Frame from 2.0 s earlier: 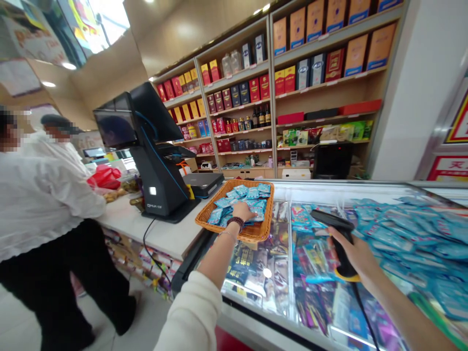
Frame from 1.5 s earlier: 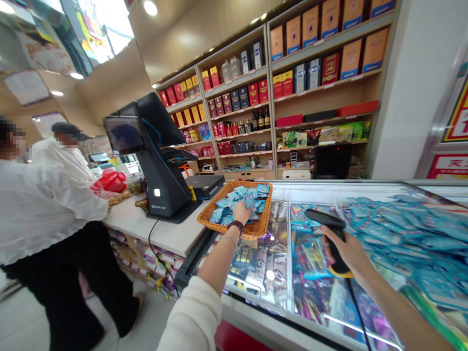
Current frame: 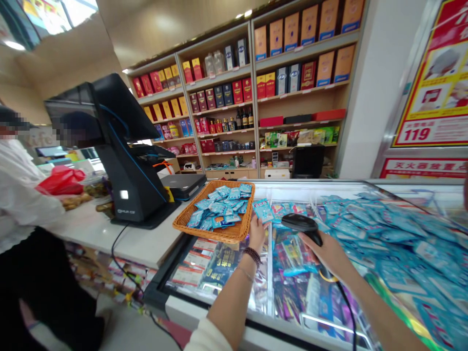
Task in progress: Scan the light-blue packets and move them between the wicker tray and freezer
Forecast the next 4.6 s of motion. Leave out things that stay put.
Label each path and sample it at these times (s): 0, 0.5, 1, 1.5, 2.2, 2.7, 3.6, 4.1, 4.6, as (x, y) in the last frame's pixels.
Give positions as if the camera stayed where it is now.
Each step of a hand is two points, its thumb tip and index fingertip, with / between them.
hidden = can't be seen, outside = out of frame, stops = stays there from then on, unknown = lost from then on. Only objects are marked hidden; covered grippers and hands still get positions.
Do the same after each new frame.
black and yellow barcode scanner: (310, 232) (433, 254) outside (375, 237) (303, 228) (307, 230) (318, 231) (311, 234) (343, 234)
light-blue packet: (263, 211) (299, 217) (377, 217) hidden hidden hidden hidden hidden hidden
light-blue packet: hidden hidden hidden hidden hidden (233, 215) (273, 211) (268, 211) (274, 213)
left hand: (265, 215)/(265, 216) (300, 217)/(292, 225) (372, 222)/(373, 210) (289, 209)/(295, 203) (236, 220)/(233, 213) (239, 221)/(231, 215) (273, 216)/(266, 204) (265, 218)/(264, 208) (274, 218)/(269, 210)
right hand: (298, 233)/(308, 248) (406, 241)/(415, 265) (465, 259)/outside (356, 229)/(363, 247) (291, 225)/(298, 238) (293, 226)/(300, 241) (303, 228)/(311, 243) (299, 233)/(308, 248) (327, 227)/(335, 243)

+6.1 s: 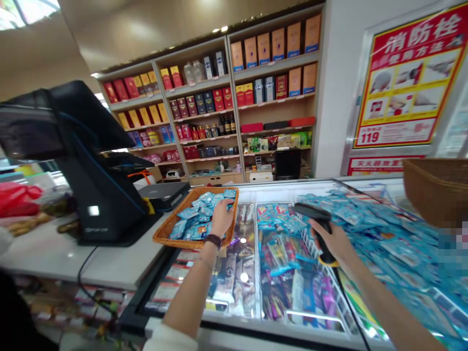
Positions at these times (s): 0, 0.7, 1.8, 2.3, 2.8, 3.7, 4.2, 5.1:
black and yellow barcode scanner: (322, 223) (291, 230) (296, 232) (295, 233) (347, 233) (454, 259) (332, 224) (314, 229)
light-blue packet: hidden (212, 221) hidden hidden hidden (353, 214) hidden hidden
light-blue packet with dark-blue and orange label: hidden hidden (206, 231) (206, 231) (206, 231) (206, 231) (206, 231) (226, 209)
left hand: (231, 209)/(234, 202) (210, 225)/(210, 214) unknown
right hand: (306, 219)/(314, 232) (278, 227)/(285, 241) (286, 234)/(296, 245) (286, 237)/(298, 248) (331, 226)/(339, 240) (421, 244)/(427, 261) (316, 218)/(322, 230) (300, 224)/(307, 238)

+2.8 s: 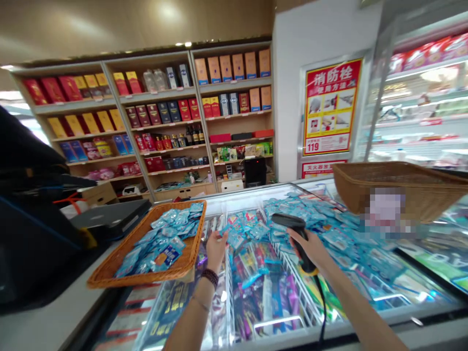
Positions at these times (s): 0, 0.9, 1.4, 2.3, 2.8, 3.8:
black and yellow barcode scanner: (298, 233) (364, 241) (286, 227) (274, 234) (270, 238) (266, 241)
light-blue packet with dark-blue and orange label: (167, 256) (167, 256) (167, 256) (189, 228) (226, 232) (224, 233)
right hand: (285, 229)/(293, 241) (345, 233)/(350, 246) (273, 224)/(280, 233) (261, 232)/(269, 244) (259, 237)/(267, 249) (256, 242)/(264, 254)

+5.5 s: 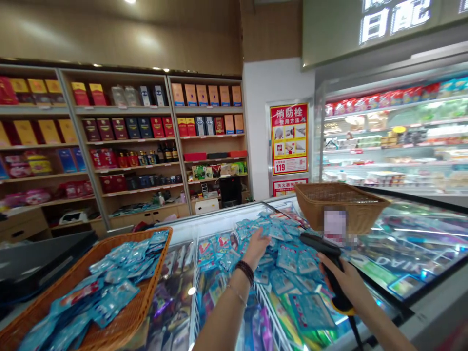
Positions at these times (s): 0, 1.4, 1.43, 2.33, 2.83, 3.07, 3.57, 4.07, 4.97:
black and yellow barcode scanner: (330, 259) (220, 277) (220, 276) (225, 272) (220, 277) (220, 278) (250, 264) (325, 260) (231, 254)
light-blue packet: hidden (125, 300) (126, 299) (195, 269) (197, 269) (197, 270) (202, 269) hidden hidden
left hand: (270, 236)/(266, 226) (125, 305)/(120, 291) (126, 305)/(120, 290) (200, 274)/(195, 270) (198, 275)/(194, 269) (198, 276)/(194, 269) (205, 274)/(202, 273) unknown
right hand: (315, 252)/(322, 271) (206, 278)/(216, 291) (205, 278)/(216, 292) (213, 273)/(222, 288) (208, 280)/(218, 294) (207, 281)/(218, 295) (239, 263)/(246, 275) (310, 254)/(315, 266) (218, 253)/(225, 259)

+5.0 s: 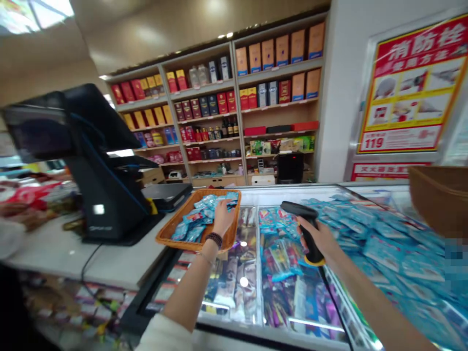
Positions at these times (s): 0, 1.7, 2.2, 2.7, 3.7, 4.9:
black and yellow barcode scanner: (308, 222) (290, 235) (291, 234) (286, 238) (451, 254) (288, 232)
light-blue packet: hidden (249, 216) (254, 220) (254, 220) (334, 223) hidden
left hand: (232, 209)/(232, 201) (250, 218)/(249, 217) (257, 223)/(255, 220) (253, 222)/(252, 218) (324, 222)/(327, 215) (212, 225)/(210, 211)
right hand: (295, 217)/(299, 225) (278, 229)/(281, 237) (279, 230)/(287, 246) (275, 236)/(285, 250) (423, 239)/(427, 254) (278, 228)/(280, 235)

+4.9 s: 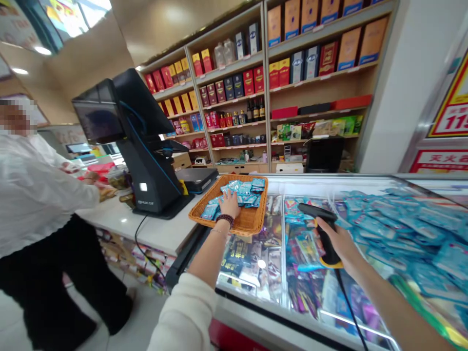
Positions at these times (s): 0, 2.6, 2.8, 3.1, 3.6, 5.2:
black and yellow barcode scanner: (325, 224) (433, 240) outside outside (406, 227) (330, 228)
right hand: (313, 218)/(314, 226) (407, 227)/(411, 242) outside outside (385, 217)/(387, 232) (318, 220)/(320, 232)

